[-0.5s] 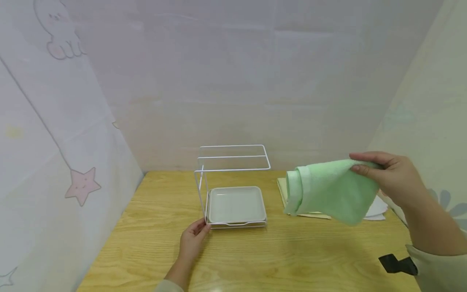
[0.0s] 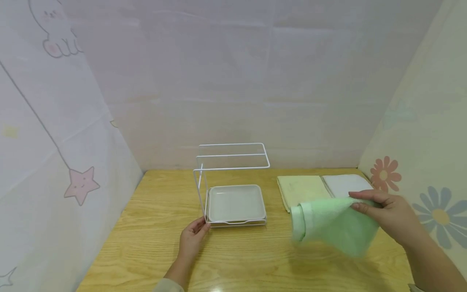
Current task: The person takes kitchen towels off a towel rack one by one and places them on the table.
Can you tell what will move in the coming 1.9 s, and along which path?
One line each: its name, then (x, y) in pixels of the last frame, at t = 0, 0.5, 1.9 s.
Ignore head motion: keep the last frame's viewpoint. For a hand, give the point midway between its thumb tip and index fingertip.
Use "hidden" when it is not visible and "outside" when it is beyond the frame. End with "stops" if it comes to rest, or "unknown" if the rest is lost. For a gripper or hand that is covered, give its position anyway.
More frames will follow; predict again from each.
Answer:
light green kitchen towel: (336, 225) (343, 256) (320, 240)
right hand: (345, 201) (349, 231) (315, 213)

